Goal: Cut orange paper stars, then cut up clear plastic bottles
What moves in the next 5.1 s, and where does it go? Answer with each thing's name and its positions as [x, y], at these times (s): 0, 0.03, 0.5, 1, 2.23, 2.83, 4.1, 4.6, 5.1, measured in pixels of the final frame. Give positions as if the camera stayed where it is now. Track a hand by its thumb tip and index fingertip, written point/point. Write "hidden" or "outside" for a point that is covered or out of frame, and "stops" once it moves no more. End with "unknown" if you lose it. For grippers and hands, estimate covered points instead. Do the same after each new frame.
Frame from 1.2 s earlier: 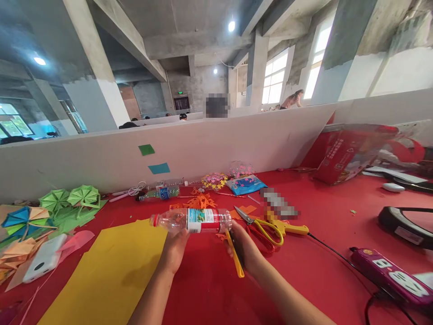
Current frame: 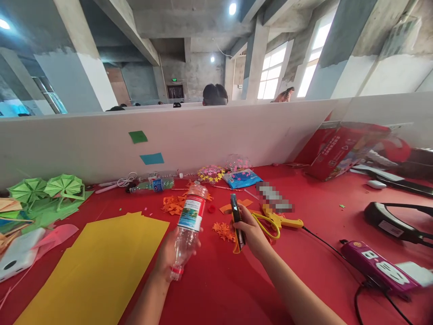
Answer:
clear plastic bottle with red neck ring: [189, 227] [187, 226] [191, 228] [190, 227] [190, 224] [187, 225] hidden [204, 233] [193, 237]
yellow and black utility knife: [237, 223] [235, 223] [211, 244] [207, 241] [209, 238] [207, 239] [224, 225] [221, 234] [245, 213]
red and white bottle label: [192, 213] [189, 212] [192, 214] [192, 213] [191, 211] [187, 210] hidden [204, 221] [196, 216]
left hand: [184, 227]/[194, 227] [182, 225]/[192, 224] [187, 228]/[195, 231] [184, 224]/[189, 222] [181, 224]/[185, 217] [182, 225]/[181, 218] unknown
right hand: [232, 223]/[231, 205] [231, 225]/[231, 205] [211, 250]/[201, 237] [209, 245]/[204, 237] [210, 241]/[208, 234] [207, 245]/[205, 238] [218, 226]/[222, 225] [218, 236]/[226, 240] [234, 216]/[238, 222]

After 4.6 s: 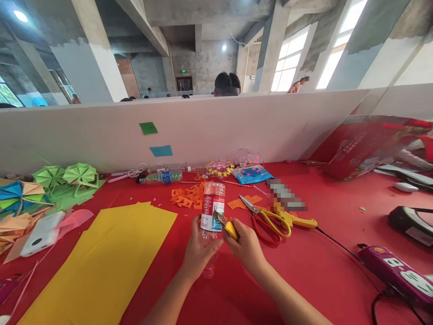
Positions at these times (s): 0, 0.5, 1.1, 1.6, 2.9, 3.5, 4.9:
clear plastic bottle with red neck ring: [212, 226] [202, 229] [206, 223] [218, 236] [210, 236] [221, 218] [212, 232]
yellow and black utility knife: [229, 228] [255, 209] [238, 225] [236, 227] [234, 255] [239, 227] [243, 228]
red and white bottle label: [212, 214] [205, 209] [207, 207] [219, 218] [230, 221] [222, 224] hidden
small white label scrap: hidden [239, 213] [214, 281] stops
left hand: [218, 234]/[205, 217] [191, 231]/[214, 236] [198, 225]/[207, 222] [217, 232]/[213, 220] [204, 241]/[214, 221] [219, 240]/[207, 212] [207, 242]/[216, 218]
right hand: [226, 230]/[235, 235] [243, 212]/[248, 218] [229, 232]/[225, 230] [225, 231]/[232, 236] [223, 233]/[227, 236] [225, 230]/[237, 225] [236, 220]/[235, 217]

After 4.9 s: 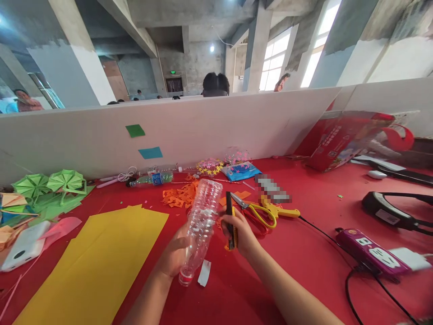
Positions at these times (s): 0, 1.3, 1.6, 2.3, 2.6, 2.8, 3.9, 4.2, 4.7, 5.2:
clear plastic bottle with red neck ring: [200, 227] [227, 233] [227, 232] [230, 227] [232, 226] [233, 225] [221, 238] [215, 233] [182, 221] [187, 243]
yellow and black utility knife: [231, 222] [243, 215] [241, 216] [246, 213] [247, 212] [248, 211] [237, 219] [235, 219] [233, 219] [223, 236]
yellow paper sheet: [118, 264] [118, 264] [117, 265] [152, 260] [185, 280] [187, 280] [185, 283] stops
right hand: [223, 215]/[223, 213] [236, 203]/[234, 208] [235, 204]/[233, 208] [241, 199]/[240, 205] [242, 199]/[239, 202] [242, 200]/[239, 202] [230, 206]/[232, 217] [229, 206]/[231, 215] [224, 219]/[224, 213] [211, 231]/[209, 226]

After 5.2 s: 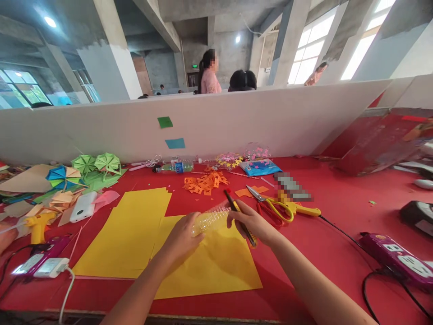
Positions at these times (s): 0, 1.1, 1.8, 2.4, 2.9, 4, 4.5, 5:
clear plastic bottle with red neck ring: [207, 222] [211, 213] [210, 212] [210, 212] [211, 210] stops
yellow and black utility knife: [240, 219] [224, 218] [226, 222] [225, 222] [223, 221] [225, 219] [223, 214] [221, 215]
left hand: [201, 233]/[199, 213] [198, 220]/[197, 206] [205, 220]/[202, 208] [209, 211]/[208, 208] [209, 210]/[207, 209] [208, 226]/[204, 212] stops
right hand: [230, 213]/[228, 210] [223, 222]/[222, 218] [228, 227]/[227, 226] [227, 227]/[228, 227] [225, 227]/[226, 228] [227, 223]/[227, 219] [224, 218]/[226, 216] [219, 227]/[221, 221]

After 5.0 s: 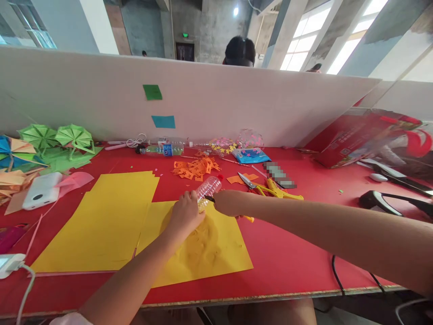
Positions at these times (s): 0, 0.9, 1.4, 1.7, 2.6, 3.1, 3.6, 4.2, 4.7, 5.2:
clear plastic bottle with red neck ring: [204, 193] [205, 193] [203, 195] [205, 194] [203, 192] [199, 190] [202, 189] [198, 190] [199, 190] [194, 190]
yellow and black utility knife: [215, 200] [215, 197] [224, 204] [225, 203] [219, 208] [217, 205] [219, 207] [221, 210] [215, 205] [210, 203]
left hand: [200, 208]/[194, 199] [200, 208]/[196, 195] [201, 210]/[198, 198] [204, 210]/[197, 198] [202, 207]/[193, 195] [199, 200]/[191, 191] [198, 202]/[190, 191] [196, 195]/[190, 194] [198, 196]/[191, 194] [199, 202]/[189, 190]
right hand: [213, 212]/[214, 207] [214, 200]/[216, 201] [216, 216]/[219, 211] [218, 214]/[221, 211] [214, 217]/[217, 213] [209, 213]/[211, 210] unknown

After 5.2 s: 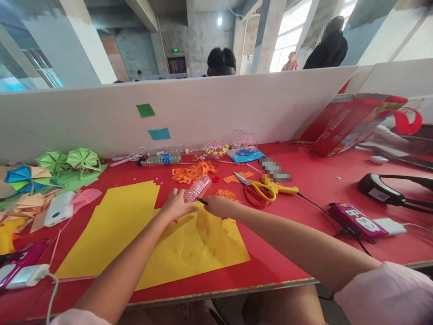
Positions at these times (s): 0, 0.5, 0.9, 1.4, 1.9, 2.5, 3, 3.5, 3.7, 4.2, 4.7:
left hand: [198, 205]/[188, 194] [193, 202]/[186, 200] [188, 198]/[183, 201] [187, 196]/[186, 197] [186, 197]/[185, 198] [186, 196]/[185, 199] [187, 197]/[186, 199] [193, 201]/[185, 195] [194, 199]/[187, 197] [197, 205]/[190, 196] [197, 204]/[189, 198]

